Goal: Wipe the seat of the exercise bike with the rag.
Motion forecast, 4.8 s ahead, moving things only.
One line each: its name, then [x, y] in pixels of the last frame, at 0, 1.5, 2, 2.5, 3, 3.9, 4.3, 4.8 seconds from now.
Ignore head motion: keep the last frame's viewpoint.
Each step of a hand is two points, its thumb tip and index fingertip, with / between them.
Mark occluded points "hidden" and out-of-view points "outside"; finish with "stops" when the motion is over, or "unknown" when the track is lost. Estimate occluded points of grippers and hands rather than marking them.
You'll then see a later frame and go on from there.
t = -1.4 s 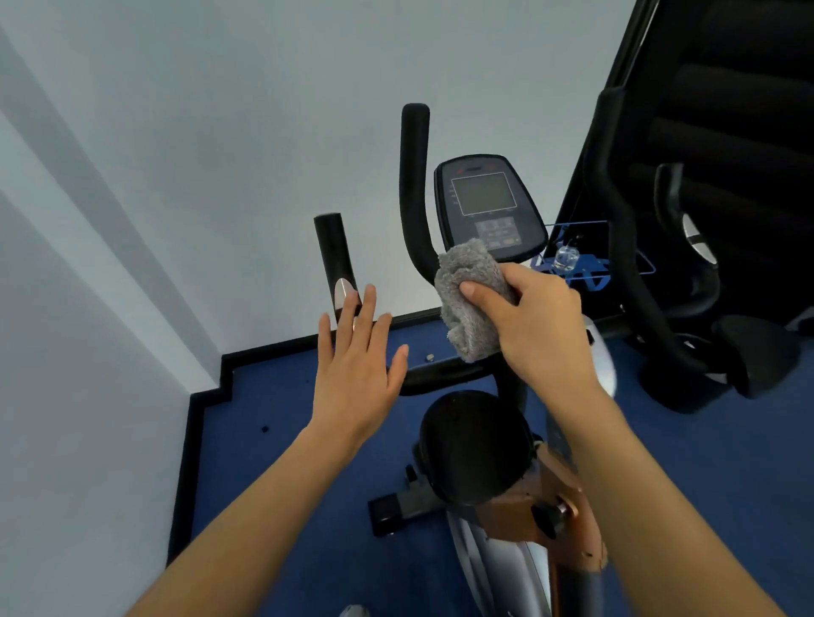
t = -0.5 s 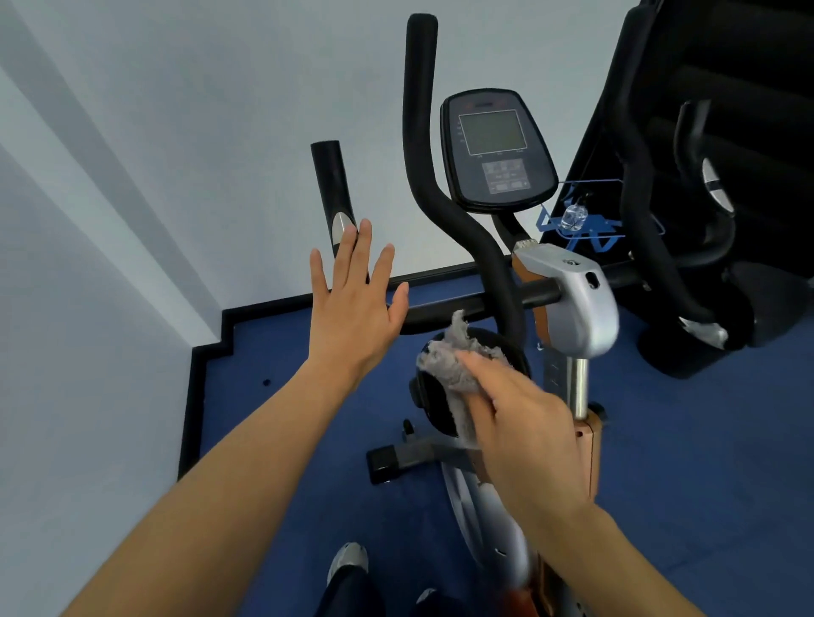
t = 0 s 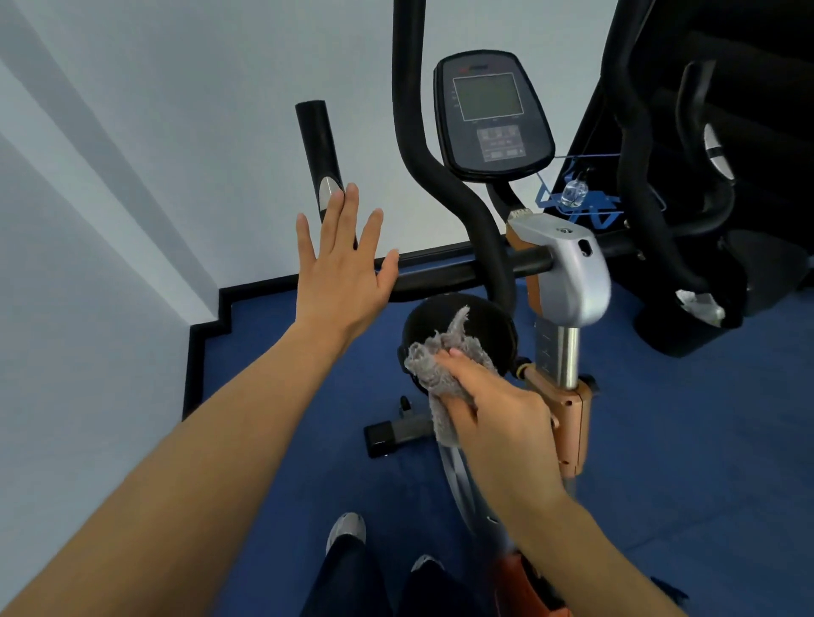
gray rag: [445, 363] outside outside hidden outside outside outside outside
left hand: [391, 248]/[372, 205] outside outside outside outside outside outside outside
right hand: [444, 395]/[434, 357] outside outside unknown

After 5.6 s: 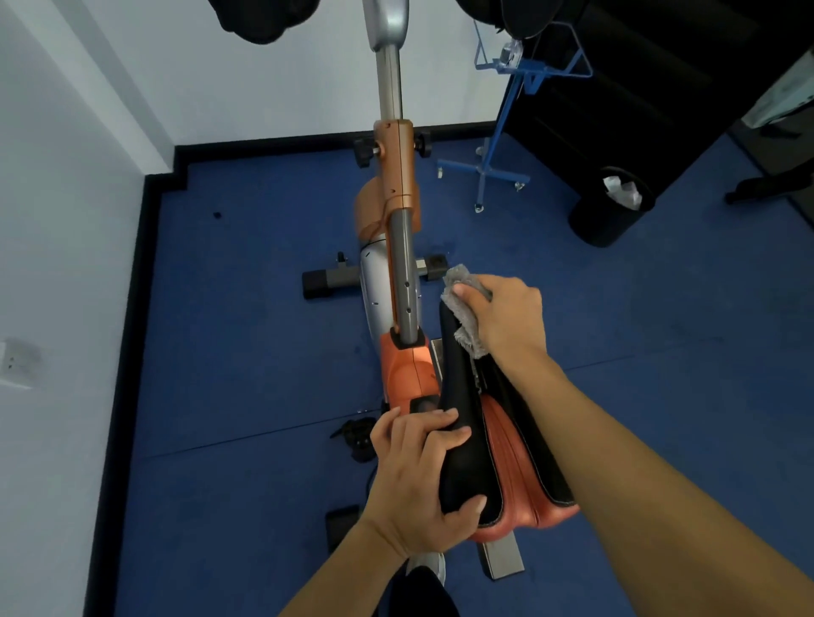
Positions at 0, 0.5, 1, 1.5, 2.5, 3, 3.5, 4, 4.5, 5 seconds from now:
gray rag: [463, 308] [456, 296] [506, 399] [508, 377] [504, 401] [530, 441] [523, 415] [489, 461] [622, 575] outside
left hand: [485, 476]/[464, 427] [480, 470]/[464, 426] [481, 472]/[463, 428] [474, 479]/[463, 427] [481, 474]/[465, 424] [477, 477]/[464, 423] [478, 474]/[461, 425] [484, 492]/[455, 428] [491, 492]/[479, 414] [708, 420]/[674, 347]
right hand: [459, 276]/[469, 304] [447, 270]/[465, 301] [504, 377]/[506, 381] [502, 347]/[516, 371] [509, 389]/[518, 383] [534, 444]/[547, 421] [528, 399]/[537, 379] [478, 455]/[491, 446] [628, 549]/[623, 548] outside

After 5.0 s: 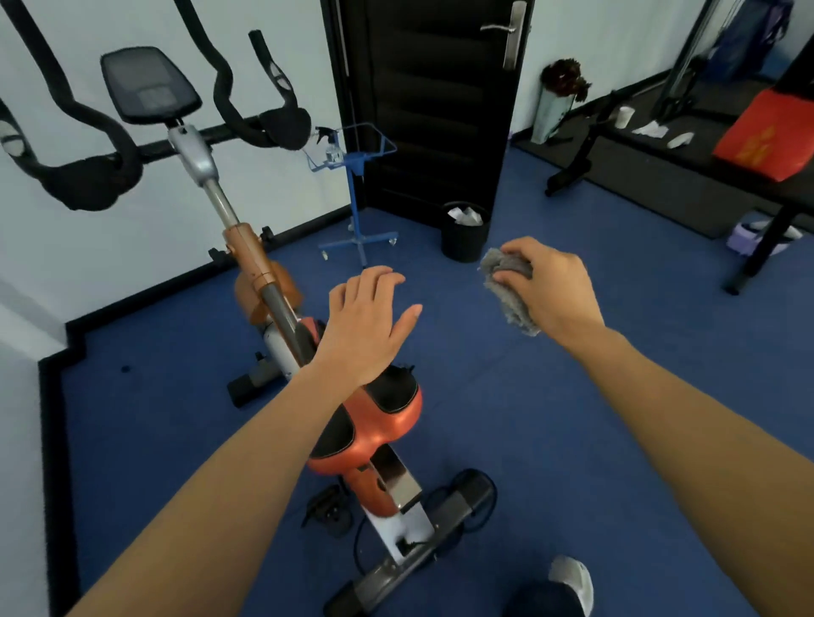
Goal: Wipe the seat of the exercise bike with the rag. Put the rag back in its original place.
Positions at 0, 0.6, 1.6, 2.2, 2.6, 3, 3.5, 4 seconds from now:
gray rag: [507, 290] [668, 181] [485, 64] [406, 58] [378, 83] [370, 113] [351, 151] [354, 155]
left hand: [416, 304]/[399, 278] [582, 204]/[552, 180] [437, 81]/[419, 65] [372, 74]/[356, 67] [355, 100]/[344, 97] [354, 132]/[345, 135] [352, 136]/[348, 149] [353, 142]/[348, 146]
right hand: [502, 266]/[504, 249] [661, 161]/[658, 150] [476, 52]/[475, 48] [399, 49]/[396, 48] [371, 77]/[371, 77] [364, 110]/[362, 109] [354, 152]/[351, 152] [354, 156]/[355, 152]

